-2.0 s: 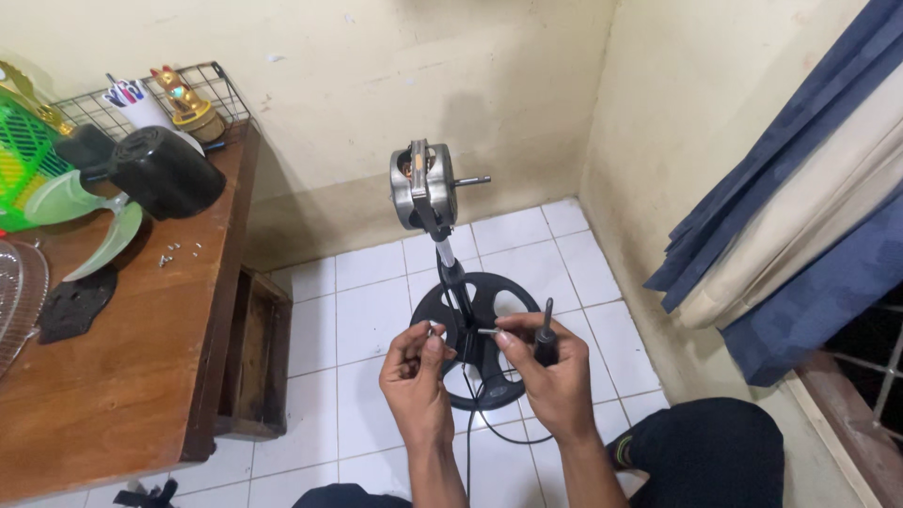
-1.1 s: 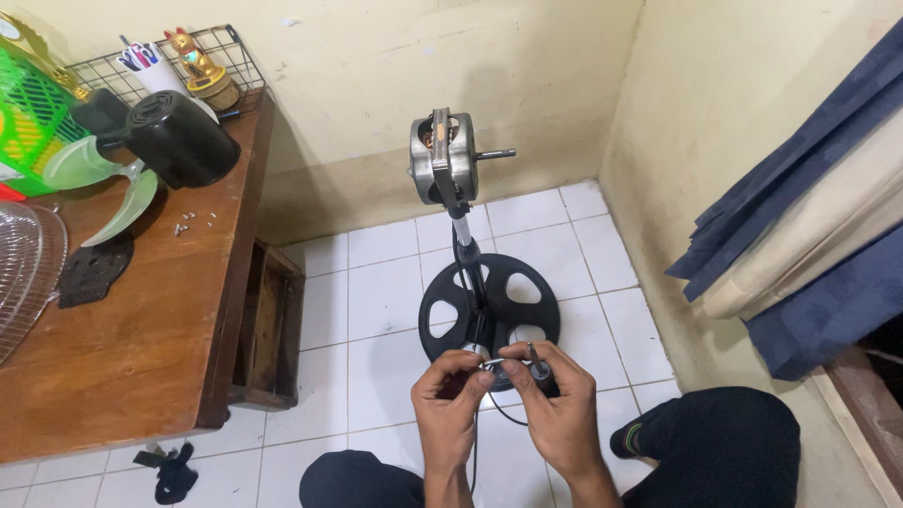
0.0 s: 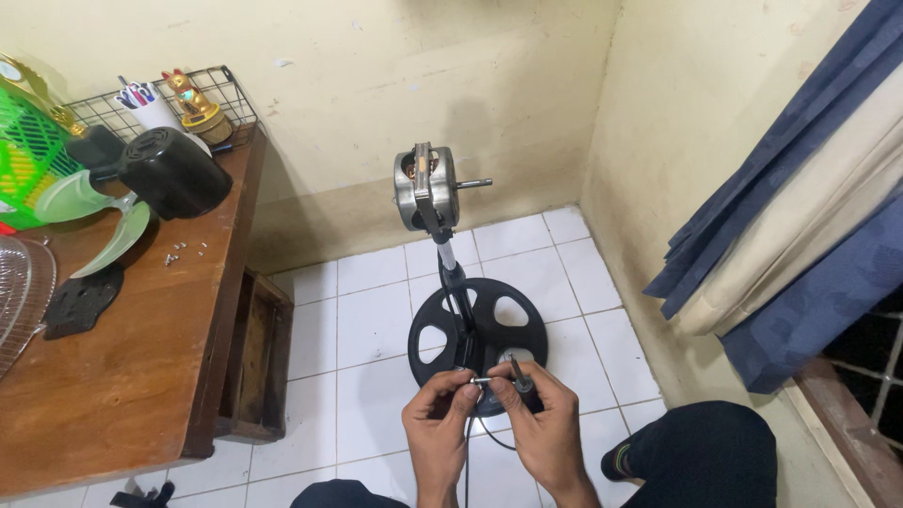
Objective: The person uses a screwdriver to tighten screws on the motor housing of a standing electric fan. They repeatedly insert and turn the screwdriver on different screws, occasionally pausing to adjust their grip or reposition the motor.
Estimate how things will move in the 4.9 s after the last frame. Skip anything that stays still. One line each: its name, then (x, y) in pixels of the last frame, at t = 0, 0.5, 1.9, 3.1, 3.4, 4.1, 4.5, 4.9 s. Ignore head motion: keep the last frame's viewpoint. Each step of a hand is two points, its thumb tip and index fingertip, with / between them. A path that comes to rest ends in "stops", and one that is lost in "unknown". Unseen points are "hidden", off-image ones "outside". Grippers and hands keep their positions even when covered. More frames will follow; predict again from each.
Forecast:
left hand: (474, 387)/(472, 377) (476, 390)/(473, 380) (465, 372)/(471, 365) (474, 385)/(479, 370) (468, 376)/(478, 383) (461, 374)/(478, 384) (478, 393)/(479, 369) (477, 382)/(480, 381)

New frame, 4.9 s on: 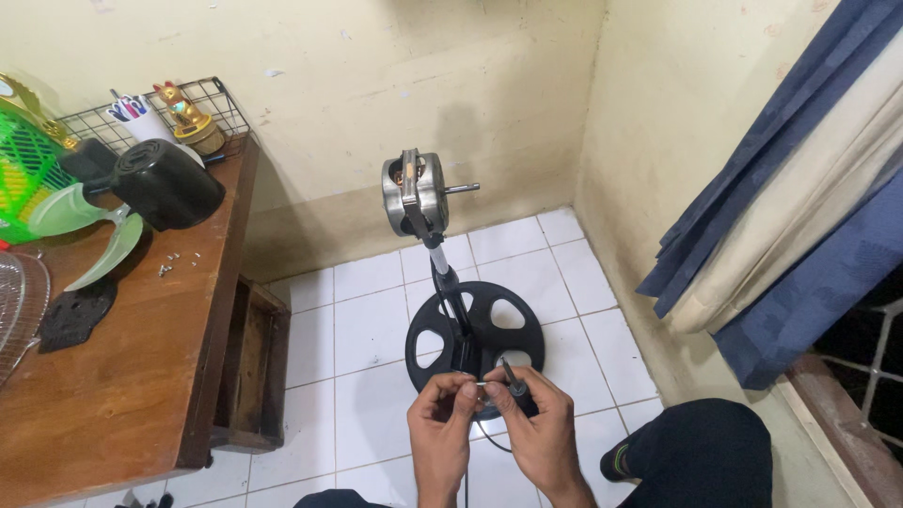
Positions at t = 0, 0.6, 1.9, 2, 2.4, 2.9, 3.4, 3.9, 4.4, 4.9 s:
black-handled screwdriver: (516, 387) (516, 390) (533, 377) (533, 378) (517, 382) (516, 378) (518, 382) (525, 384) (526, 383) (534, 378)
left hand: (472, 383)/(476, 382) (473, 387)/(475, 384) (465, 387)/(465, 379) (463, 386)/(462, 378) (471, 389)/(470, 376) (480, 390)/(484, 381) (478, 389)/(474, 386) (486, 398)/(480, 386) (477, 395)/(482, 395) (469, 386)/(477, 384)
right hand: (489, 384)/(491, 379) (487, 387)/(489, 383) (503, 373)/(495, 371) (501, 375)/(495, 370) (489, 383)/(483, 382) (496, 382)/(482, 389) (491, 388)/(479, 374) stops

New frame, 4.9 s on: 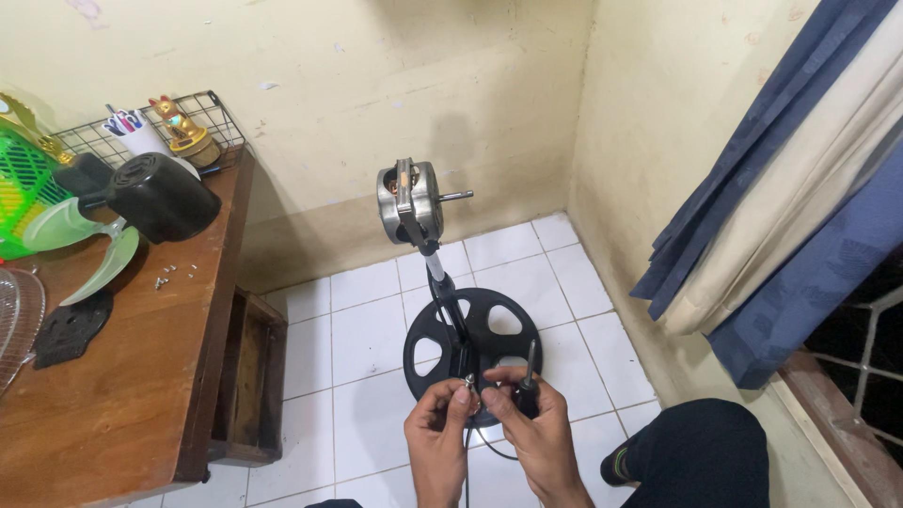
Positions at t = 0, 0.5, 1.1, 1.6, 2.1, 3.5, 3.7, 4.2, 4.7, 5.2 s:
black-handled screwdriver: (528, 381) (526, 379) (522, 389) (523, 386) (514, 395) (420, 370) (392, 366) (271, 347) (167, 300) (150, 282)
small silver bolt: (470, 382) (481, 384) (475, 392) (475, 395) (472, 396) (377, 384) (347, 388) (225, 369) (138, 312) (132, 299)
left hand: (464, 390)/(472, 388) (473, 394)/(467, 387) (467, 396)/(469, 395) (468, 400)/(469, 398) (466, 400)/(469, 393) (381, 388)/(367, 376) (353, 393)/(335, 369) (221, 373)/(211, 360) (147, 320)/(147, 314) (138, 309)/(139, 302)
right hand: (491, 396)/(489, 381) (494, 388)/(486, 376) (487, 391)/(481, 388) (494, 388)/(487, 386) (482, 394)/(481, 398) (387, 392)/(390, 380) (361, 389)/(360, 381) (251, 369)/(251, 357) (145, 314)/(154, 308) (137, 293)/(142, 285)

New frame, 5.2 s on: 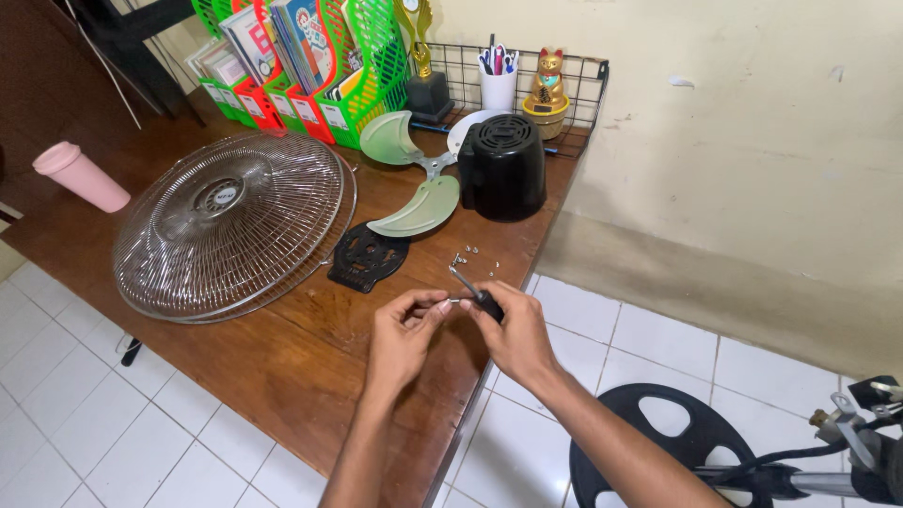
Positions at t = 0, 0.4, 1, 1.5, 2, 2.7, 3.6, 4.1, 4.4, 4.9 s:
black-handled screwdriver: (481, 296) (474, 286) (480, 291) (479, 292) (475, 290) outside outside outside outside outside
small silver bolt: (453, 301) (436, 265) (450, 256) (445, 268) stops
standing fan's metal motor housing: (878, 437) (878, 437) (878, 437) (878, 437) (878, 437) (878, 437) (884, 431) (844, 422) (849, 420) (866, 421)
left hand: (446, 306)/(447, 295) (431, 268)/(427, 267) (445, 259)/(440, 257) (436, 266)/(437, 258) (437, 293)/(427, 279) (598, 468)/(586, 428) outside outside outside outside
right hand: (466, 304)/(470, 292) (460, 289)/(470, 277) (475, 293)/(487, 267) (478, 293)/(487, 266) (473, 303)/(481, 284) (686, 503)/(667, 474) outside outside outside outside

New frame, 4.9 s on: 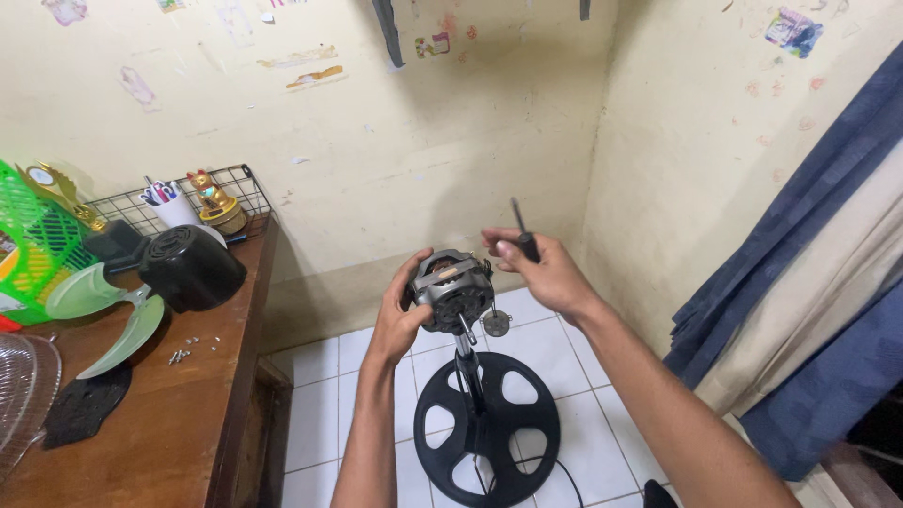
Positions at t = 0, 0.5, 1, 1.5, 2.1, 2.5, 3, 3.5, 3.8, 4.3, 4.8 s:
black-handled screwdriver: (525, 238) (457, 274) (476, 257) (480, 256) (528, 336) (519, 325) (511, 325) (510, 326) (503, 328) (494, 330) (502, 325)
left hand: (426, 313)/(430, 252) (442, 318)/(415, 264) (457, 313)/(423, 287) (450, 254)/(451, 242) (430, 272)/(448, 252) (434, 269)/(456, 258) stops
right hand: (499, 242)/(484, 232) (453, 280)/(445, 260) (458, 266)/(443, 259) (461, 262)/(452, 251) (520, 345)/(539, 343) (512, 331)/(523, 327) (507, 333)/(517, 327) (504, 328)/(513, 332) (499, 321)/(517, 341) (495, 325)/(531, 341) (502, 339)/(529, 322)

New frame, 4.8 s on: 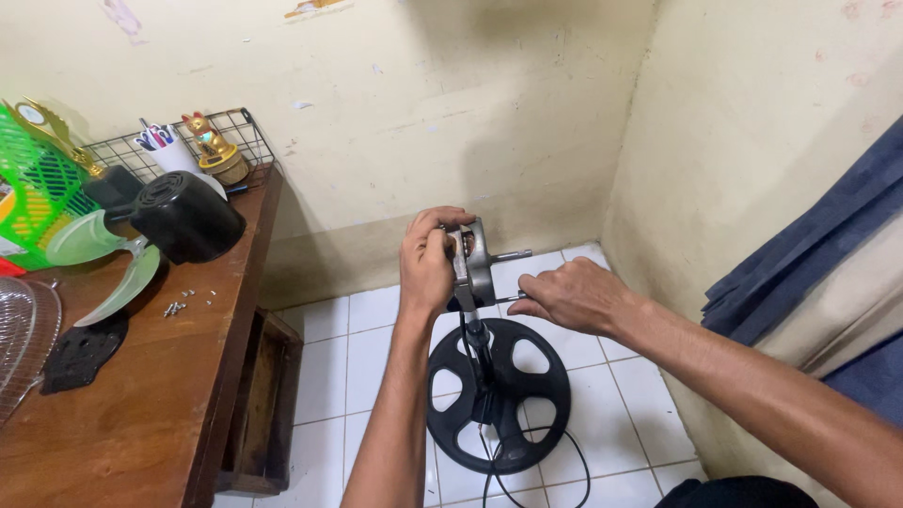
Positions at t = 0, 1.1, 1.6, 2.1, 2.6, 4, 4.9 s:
black-handled screwdriver: (514, 298) (534, 296) (522, 304) (522, 299) (529, 307) stops
left hand: (439, 236)/(467, 224) (433, 238)/(458, 225) (433, 241)/(459, 227) (432, 237)/(455, 220) (428, 241)/(448, 213) (432, 246)/(451, 224) (431, 247)/(451, 224)
right hand: (513, 313)/(543, 296) (526, 298)/(526, 285) (526, 296)/(537, 309) (540, 277)/(538, 290) (532, 317)/(529, 306) (520, 302)/(533, 309) (524, 308)/(528, 306)

